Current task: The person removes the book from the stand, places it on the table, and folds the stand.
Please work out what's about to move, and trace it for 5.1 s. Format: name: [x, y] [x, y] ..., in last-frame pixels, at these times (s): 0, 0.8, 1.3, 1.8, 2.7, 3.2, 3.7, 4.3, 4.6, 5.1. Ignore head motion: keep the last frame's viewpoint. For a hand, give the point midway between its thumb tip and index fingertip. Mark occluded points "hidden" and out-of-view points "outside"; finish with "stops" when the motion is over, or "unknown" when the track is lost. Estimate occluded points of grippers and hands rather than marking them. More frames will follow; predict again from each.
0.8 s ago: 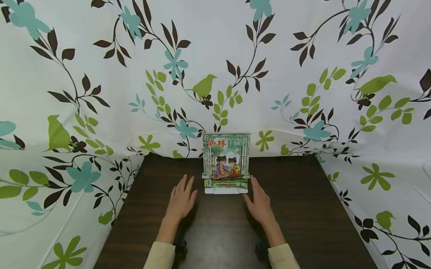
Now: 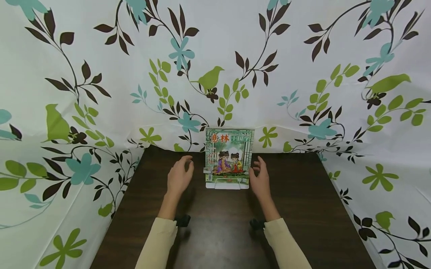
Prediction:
left hand: [189, 161] [199, 158] [203, 158] stops

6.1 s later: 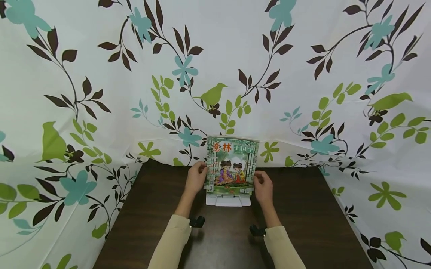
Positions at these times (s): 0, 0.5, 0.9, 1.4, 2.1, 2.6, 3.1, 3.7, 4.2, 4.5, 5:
green illustrated magazine: [232, 166] [231, 164] [231, 164] [231, 162] [234, 160] [235, 158] [238, 155] [246, 152] [258, 153] [269, 154] [279, 158]
left hand: [205, 168] [205, 167] [205, 166] [205, 164] [206, 161] [206, 159] [209, 156] [215, 154] [228, 153] [237, 153] [248, 155]
right hand: [253, 176] [254, 175] [254, 174] [254, 173] [257, 172] [258, 170] [262, 167] [270, 166] [282, 169] [291, 172] [302, 178]

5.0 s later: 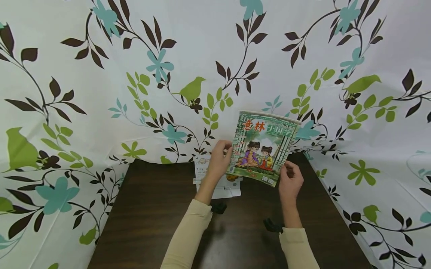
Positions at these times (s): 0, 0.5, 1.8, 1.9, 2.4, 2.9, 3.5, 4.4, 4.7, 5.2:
green illustrated magazine: [263, 148] [270, 153] [284, 169] [284, 170] [287, 174] [286, 180] [284, 183] [281, 185] [281, 186] [281, 189]
left hand: [232, 147] [241, 150] [260, 162] [260, 164] [264, 168] [264, 172] [263, 175] [260, 177] [261, 178] [265, 184]
right hand: [285, 165] [293, 171] [309, 187] [310, 188] [312, 192] [311, 196] [309, 197] stops

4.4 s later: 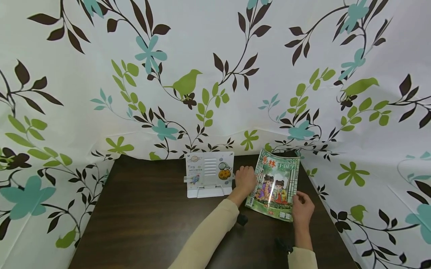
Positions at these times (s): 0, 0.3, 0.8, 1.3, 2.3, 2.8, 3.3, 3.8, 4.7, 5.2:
green illustrated magazine: [274, 185] [274, 186] [274, 189] [274, 190] [274, 193] stops
left hand: [253, 177] [254, 178] [258, 183] [259, 184] [256, 182] [258, 185] [252, 171] [223, 147] [190, 155] [187, 157]
right hand: [297, 197] [298, 197] [298, 199] [299, 201] [298, 209] [300, 208] [296, 192] [274, 187] [235, 192] [228, 198]

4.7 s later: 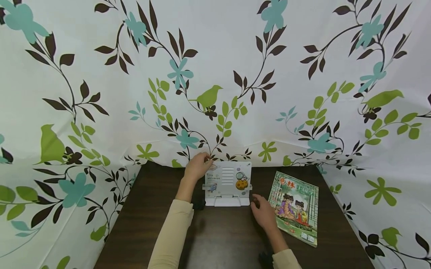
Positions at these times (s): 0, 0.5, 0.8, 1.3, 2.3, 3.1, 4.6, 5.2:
white folding book stand: [228, 183] [228, 183] [227, 184] [228, 183] [224, 182] [223, 184] [220, 188] [220, 190]
left hand: [210, 161] [207, 164] [207, 165] [206, 167] [202, 170] [201, 175] [201, 185] [202, 190]
right hand: [252, 202] [245, 207] [244, 210] [242, 211] [240, 204] [239, 200] [237, 194] [236, 192]

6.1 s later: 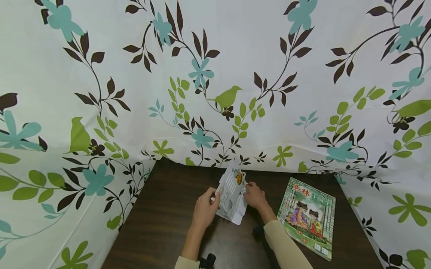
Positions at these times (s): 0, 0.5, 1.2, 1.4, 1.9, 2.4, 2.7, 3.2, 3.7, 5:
left hand: [218, 197] [221, 200] [225, 203] [226, 204] [227, 204] [223, 203] [217, 201] [220, 195] [223, 196] unknown
right hand: [245, 191] [243, 189] [240, 187] [239, 186] [240, 186] [240, 181] [237, 175] [224, 175] [220, 179] [220, 178]

